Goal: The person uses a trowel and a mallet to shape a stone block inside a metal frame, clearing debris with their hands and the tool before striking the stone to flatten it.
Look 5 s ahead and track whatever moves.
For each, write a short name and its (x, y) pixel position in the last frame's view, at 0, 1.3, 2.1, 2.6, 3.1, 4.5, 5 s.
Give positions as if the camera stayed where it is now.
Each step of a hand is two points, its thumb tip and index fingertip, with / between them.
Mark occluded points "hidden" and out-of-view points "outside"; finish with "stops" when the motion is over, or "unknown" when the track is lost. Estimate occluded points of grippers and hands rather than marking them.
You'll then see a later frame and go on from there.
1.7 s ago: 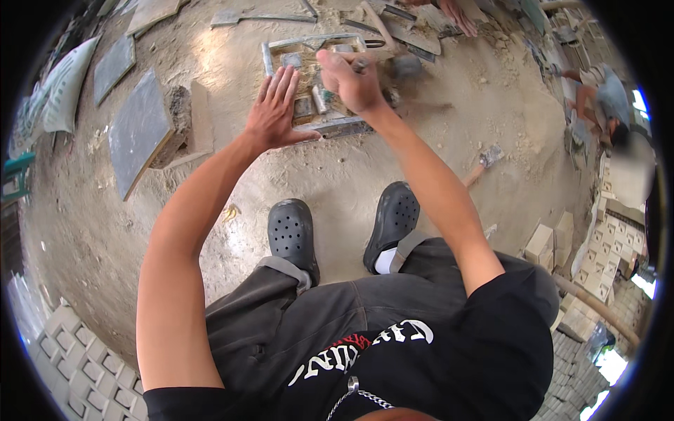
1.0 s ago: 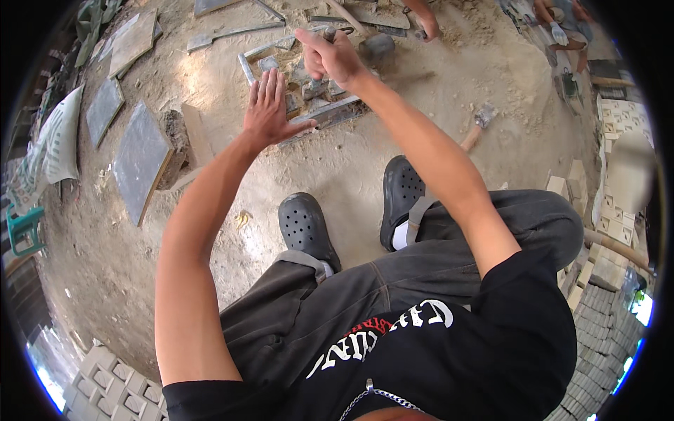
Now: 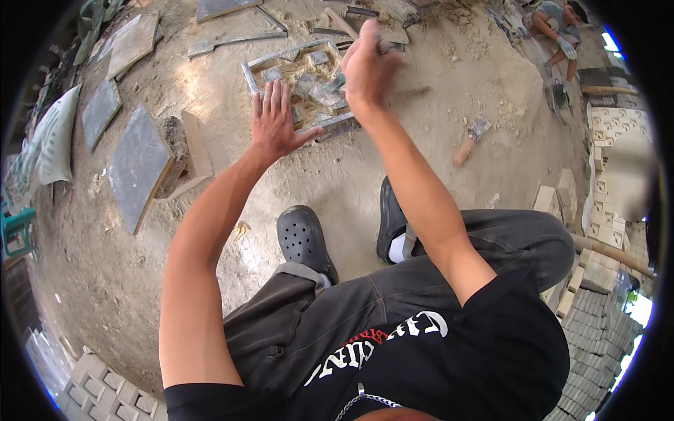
green-handled scraper tool: (336, 83) (460, 129) (431, 140) stops
wooden-handled trowel: (472, 139) (472, 139) (474, 139) (494, 136) (512, 122) (419, 76) (344, 70)
left hand: (320, 131)/(283, 83) (323, 117)/(317, 78) (328, 113)/(310, 72) (328, 78)/(308, 47) unknown
right hand: (356, 23)/(343, 58) (484, 103)/(469, 113) (457, 145)/(462, 151) (480, 143)/(482, 147) (506, 125)/(503, 129) (428, 101)/(422, 87) (362, 95)/(346, 79)

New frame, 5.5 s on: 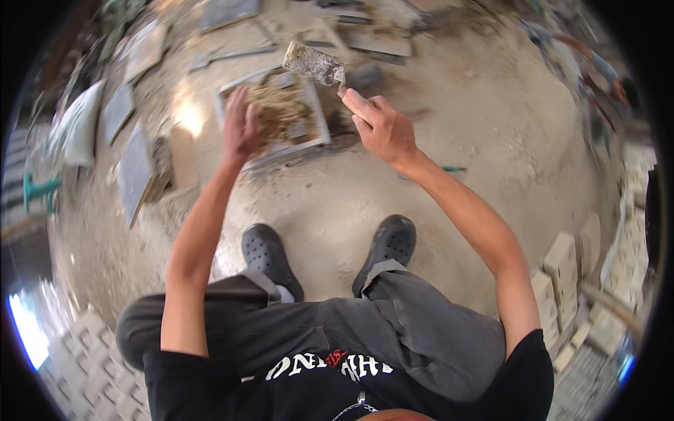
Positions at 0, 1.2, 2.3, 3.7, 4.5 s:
wooden-handled trowel: (335, 82) (528, 140) (319, 103) (304, 89) (299, 75)
left hand: (251, 107)/(244, 88) (262, 126)/(262, 107) (275, 146)/(272, 133) (247, 140)/(249, 123) (288, 149)/(276, 120)
right hand: (358, 118)/(353, 96) (527, 140)/(524, 142) (351, 126)/(346, 102) (334, 118)/(320, 98) (324, 93)/(309, 76)

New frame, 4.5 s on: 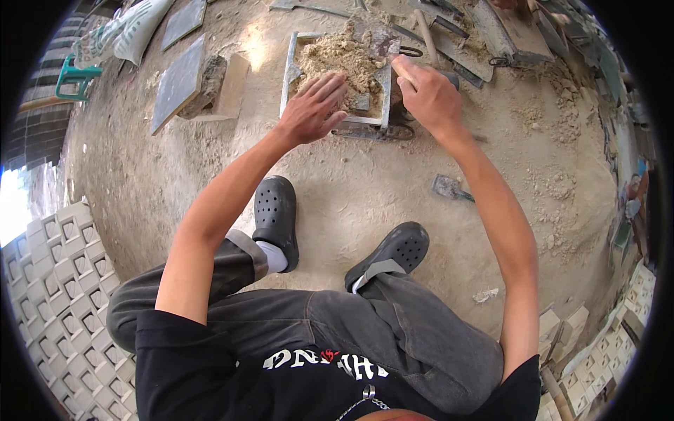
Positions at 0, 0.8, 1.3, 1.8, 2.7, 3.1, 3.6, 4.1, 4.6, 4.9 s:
wooden-handled trowel: (390, 52) (345, 61) (354, 40) (456, 85) (556, 195) (560, 197) (549, 202) (471, 121) (370, 85) (368, 73)
left hand: (345, 116)/(346, 84) (302, 98)/(291, 75) (351, 100)/(360, 70) (349, 65)/(358, 41) (316, 49)/(312, 26) (310, 47)/(294, 24) (330, 45)/(321, 25) (293, 39)/(295, 28) (313, 63)/(316, 44) (316, 77)/(316, 51)
right hand: (406, 79)/(399, 58) (370, 87)/(359, 69) (378, 69)/(368, 50) (463, 120)/(469, 103) (558, 200)/(553, 204) (558, 196)/(554, 201) (546, 215)/(548, 213) (481, 159)/(487, 145) (393, 112)/(385, 93) (395, 107)/(380, 89)

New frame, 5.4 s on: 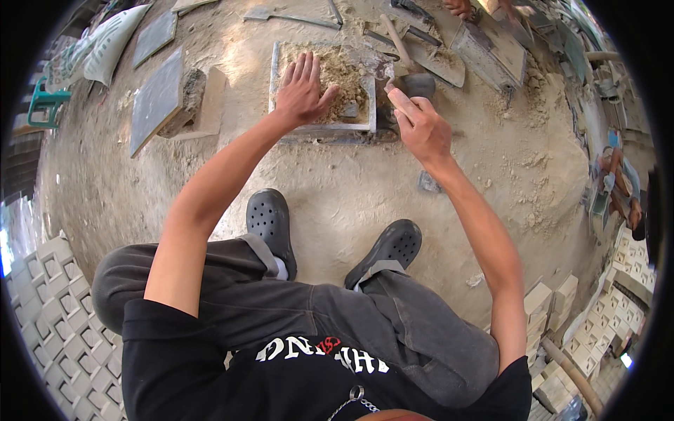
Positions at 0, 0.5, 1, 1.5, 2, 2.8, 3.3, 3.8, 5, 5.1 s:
wooden-handled trowel: (383, 76) (423, 89) (503, 183) (530, 157) (532, 158) (478, 125) (354, 98) (351, 82) (417, 96) (415, 93)
right hand: (401, 112)/(396, 90) (428, 122)/(434, 104) (502, 189)/(502, 190) (531, 162)/(529, 168) (532, 164)/(529, 169) (489, 160)/(491, 147) (380, 122)/(374, 103) (384, 113)/(369, 98) (427, 133)/(430, 115) (426, 128)/(429, 110)

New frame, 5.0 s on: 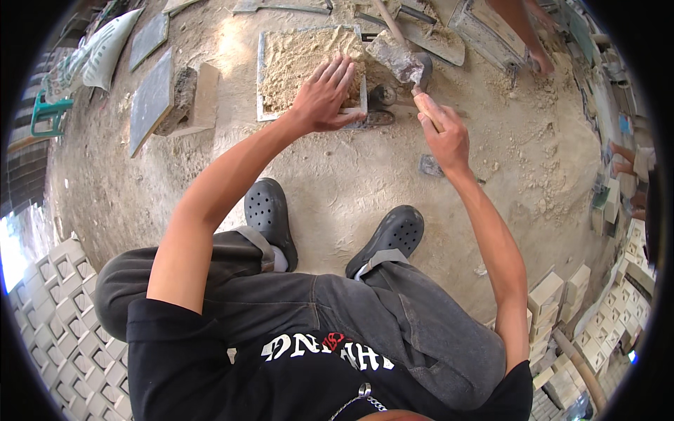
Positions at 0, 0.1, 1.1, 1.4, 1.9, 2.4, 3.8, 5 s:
wooden-handled trowel: (411, 77) (408, 73) (347, 75) (338, 77) (341, 71) (415, 95) (461, 134) (468, 128)
left hand: (363, 114)/(351, 63) (357, 116)/(347, 65) (268, 84)/(244, 72) (302, 110)/(261, 75) (315, 104)/(261, 70) (330, 111)/(309, 66) (329, 69)/(301, 31) (358, 127)/(334, 77)
right hand: (423, 115)/(425, 96) (423, 110)/(424, 91) (377, 106)/(363, 89) (370, 109)/(354, 95) (373, 102)/(361, 86) (430, 134)/(430, 116) (468, 158)/(473, 151) (475, 152)/(485, 146)

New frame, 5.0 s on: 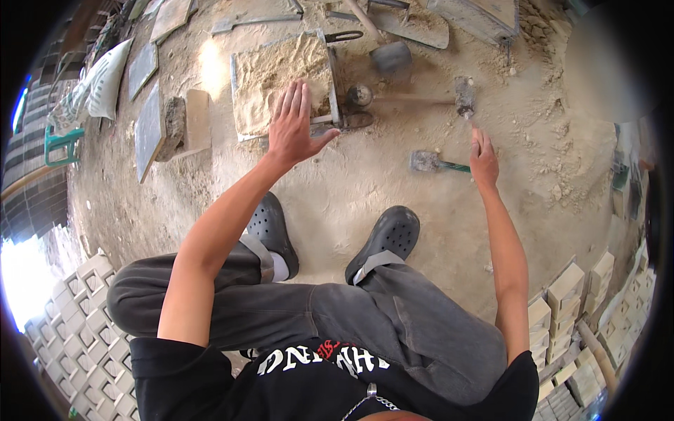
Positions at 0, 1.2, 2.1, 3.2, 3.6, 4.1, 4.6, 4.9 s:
wooden-handled trowel: (467, 114) (359, 94) (344, 73) (348, 50) (334, 44) (308, 42) (341, 50) (310, 61)
left hand: (337, 132)/(305, 86) (344, 130)/(297, 86) (353, 91)/(300, 56) (342, 46)/(308, 19) (307, 66)/(274, 41) (288, 78)/(247, 65) (309, 72)/(280, 41) (301, 67)/(268, 40)
right hand: (476, 140)/(487, 132) (387, 128)/(379, 101) (368, 104)/(368, 75) (360, 80)/(369, 58) (349, 75)/(350, 52) (331, 69)/(327, 52) (359, 81)/(357, 57) (344, 85)/(330, 65)

